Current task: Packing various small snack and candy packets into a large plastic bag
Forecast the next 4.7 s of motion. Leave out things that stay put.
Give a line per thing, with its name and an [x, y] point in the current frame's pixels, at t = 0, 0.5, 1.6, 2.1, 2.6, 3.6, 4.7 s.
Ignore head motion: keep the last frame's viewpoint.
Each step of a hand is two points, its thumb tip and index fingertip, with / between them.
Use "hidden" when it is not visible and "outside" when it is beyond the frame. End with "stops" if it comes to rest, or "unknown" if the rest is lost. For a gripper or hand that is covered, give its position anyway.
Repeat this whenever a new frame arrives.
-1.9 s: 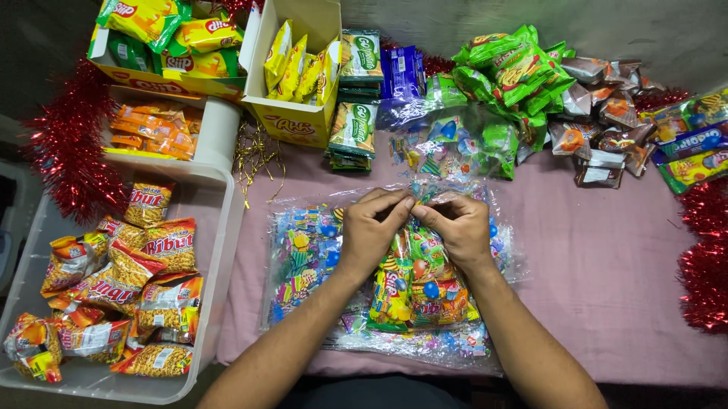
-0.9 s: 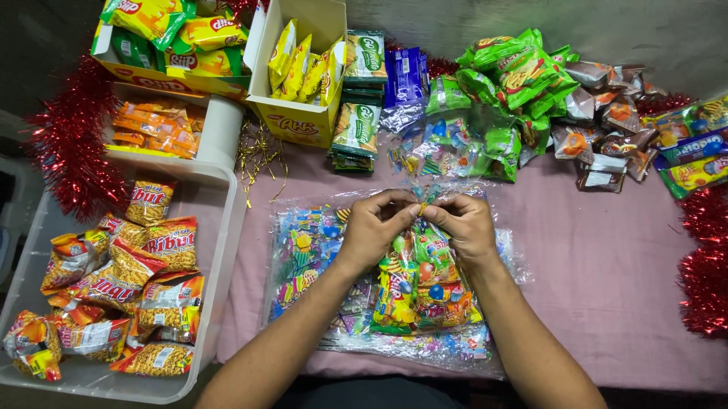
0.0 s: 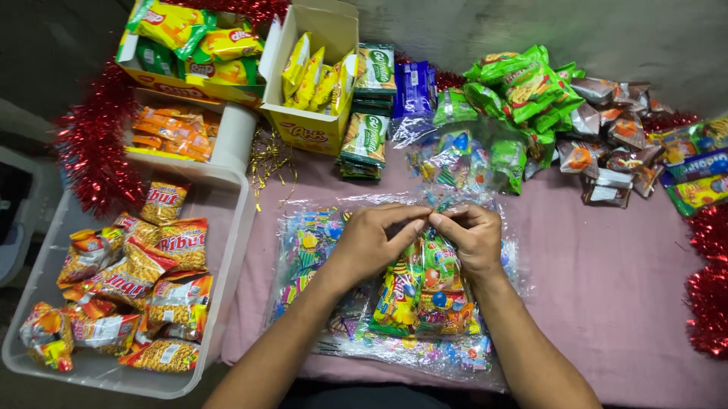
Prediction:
gold twist tie: hidden hidden [365, 211] [423, 217] [426, 215] [430, 212] [431, 204]
left hand: [418, 219]/[433, 206] [306, 187]/[290, 175] [369, 215]/[374, 210] [417, 222]/[428, 215] [414, 216]/[426, 211] [424, 215]/[422, 204] [428, 211]/[425, 199]
right hand: [432, 216]/[443, 216] [430, 212]/[441, 213] [430, 221]/[441, 221] [426, 223]/[435, 221] [426, 219]/[434, 216] [430, 214]/[438, 212] [436, 206]/[473, 201]

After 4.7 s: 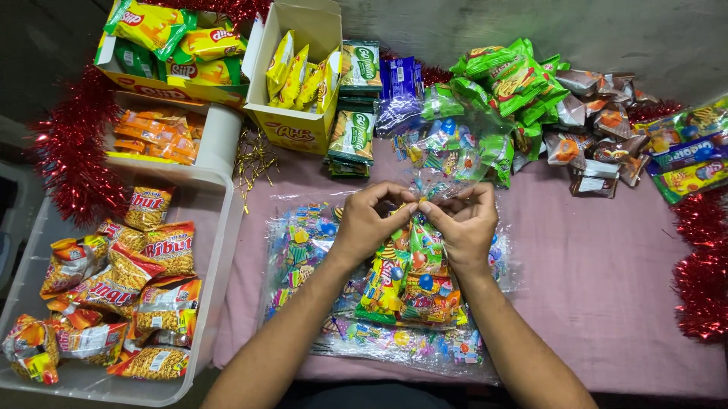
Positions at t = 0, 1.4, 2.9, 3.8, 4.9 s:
left hand: [417, 208]/[414, 196] [417, 203]/[413, 192] [410, 204]/[404, 174] [418, 201]/[424, 192] [417, 197]/[424, 190]
right hand: [425, 202]/[462, 196] [418, 206]/[428, 202] [421, 202]/[426, 195] stops

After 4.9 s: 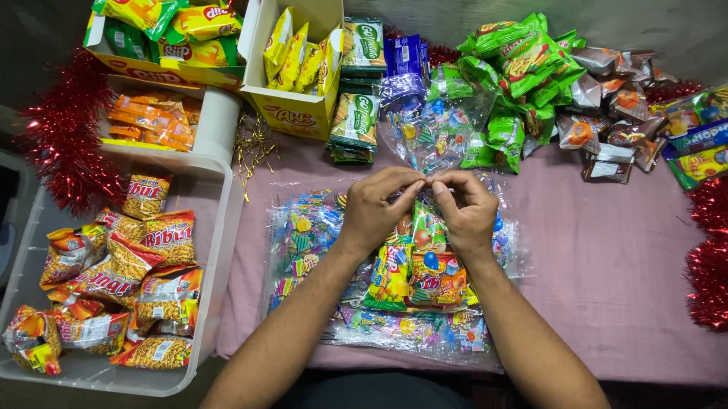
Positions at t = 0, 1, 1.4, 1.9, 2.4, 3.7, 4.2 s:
gold twist tie: [429, 182] [421, 181] [417, 182] [414, 185] [417, 184] [427, 185] [426, 186]
left hand: [421, 184]/[429, 177] [412, 176]/[419, 172] [409, 173]/[415, 169] [409, 170]/[413, 164] [431, 198]/[420, 157] [419, 197]/[425, 177] [410, 181]/[413, 175]
right hand: [436, 183]/[435, 180] [430, 184]/[430, 179] [429, 185]/[430, 182] [420, 198]/[419, 192] [426, 191]/[418, 181] [443, 175]/[441, 173] [450, 176]/[447, 178]

